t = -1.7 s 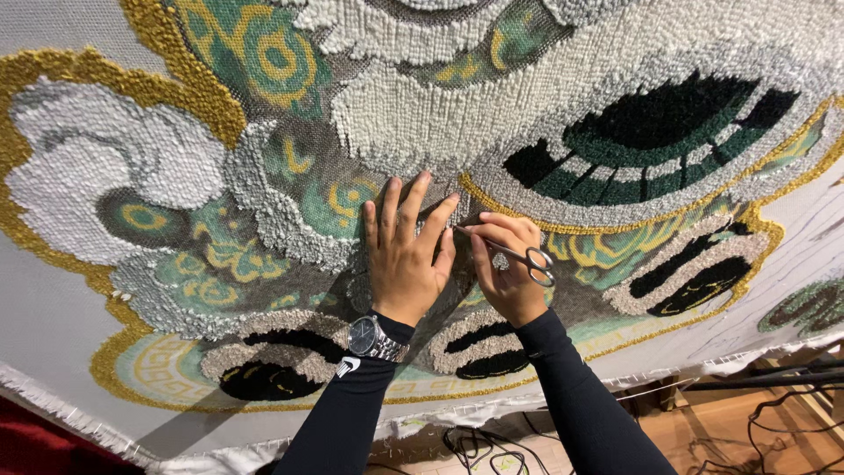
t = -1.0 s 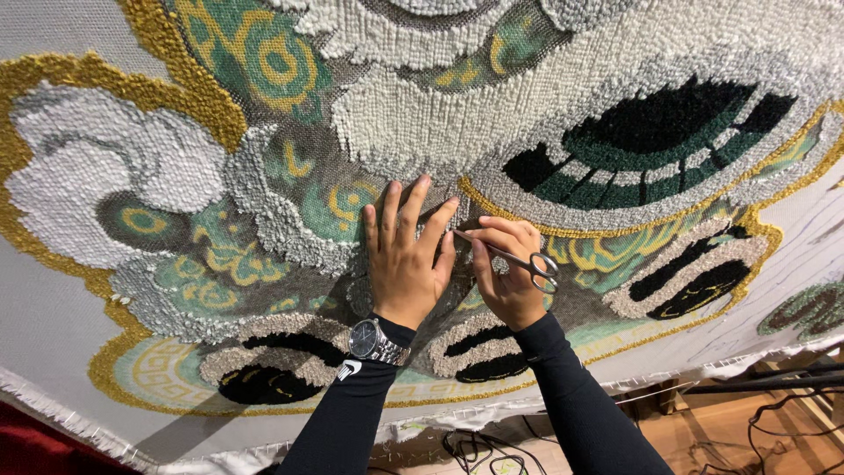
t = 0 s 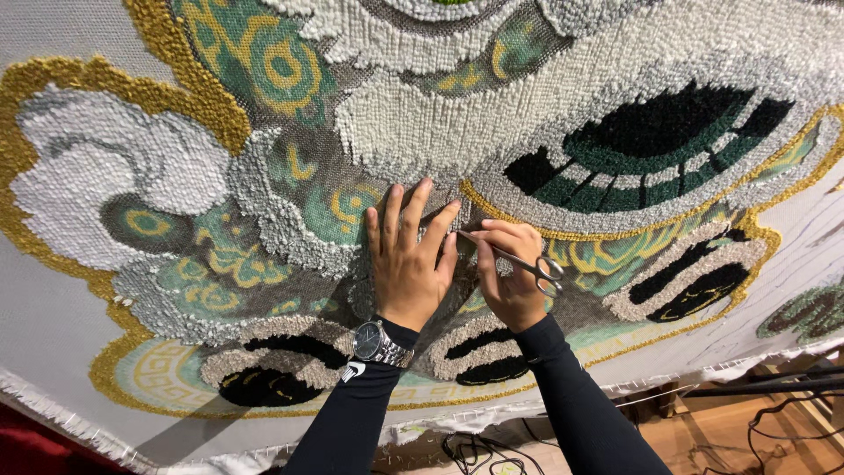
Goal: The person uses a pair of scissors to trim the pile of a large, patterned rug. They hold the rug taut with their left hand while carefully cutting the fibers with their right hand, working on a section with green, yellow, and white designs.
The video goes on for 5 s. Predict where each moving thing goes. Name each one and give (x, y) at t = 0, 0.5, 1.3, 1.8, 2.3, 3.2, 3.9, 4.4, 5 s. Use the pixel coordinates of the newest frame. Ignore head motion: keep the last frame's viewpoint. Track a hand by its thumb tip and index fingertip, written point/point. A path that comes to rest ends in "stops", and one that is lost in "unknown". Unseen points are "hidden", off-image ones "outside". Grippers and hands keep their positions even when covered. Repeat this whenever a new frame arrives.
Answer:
small metal scissors: (514, 259) (521, 259) (514, 254) (513, 254) (509, 254) (527, 257) stops

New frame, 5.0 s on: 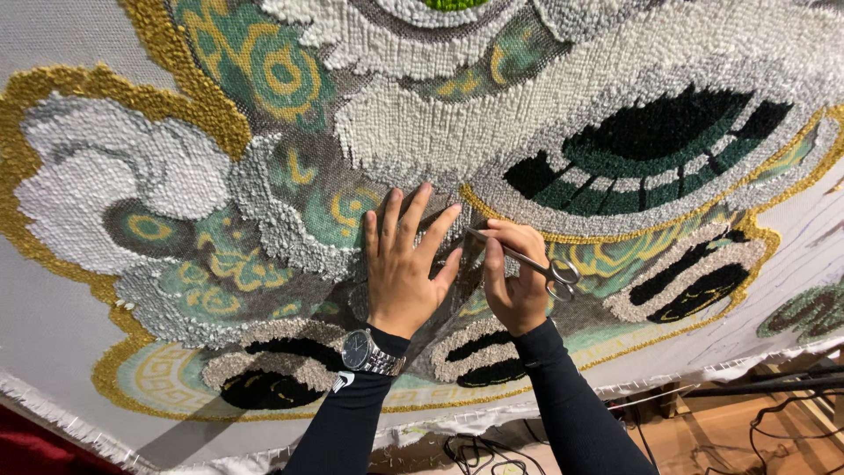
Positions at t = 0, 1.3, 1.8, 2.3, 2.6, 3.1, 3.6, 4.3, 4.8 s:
small metal scissors: (526, 259) (526, 241) (530, 249) (532, 250) (530, 249) (521, 260) (506, 250) (505, 248) (513, 255)
right hand: (491, 240)/(492, 233) (492, 230)/(493, 222) (493, 234)/(496, 228) (496, 234)/(498, 225) (494, 235)/(495, 227) (485, 243)/(483, 236) (471, 234)/(474, 226) (471, 232)/(473, 225) (477, 237)/(479, 229)

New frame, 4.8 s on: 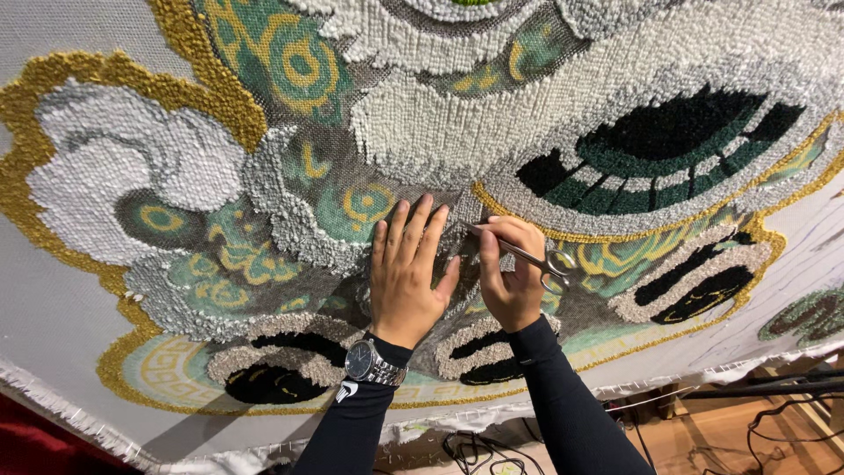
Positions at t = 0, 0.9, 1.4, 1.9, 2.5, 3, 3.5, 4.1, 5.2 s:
small metal scissors: (522, 253) (521, 253) (509, 244) (516, 250) (515, 246) (512, 245) (513, 245) (515, 246) (501, 244)
right hand: (486, 235)/(488, 227) (484, 233)/(486, 227) (472, 226)/(473, 219) (480, 232)/(482, 223) (478, 227)/(478, 221) (477, 228)/(477, 221) (477, 229)/(477, 221) (477, 228)/(478, 221) (470, 227)/(471, 219)

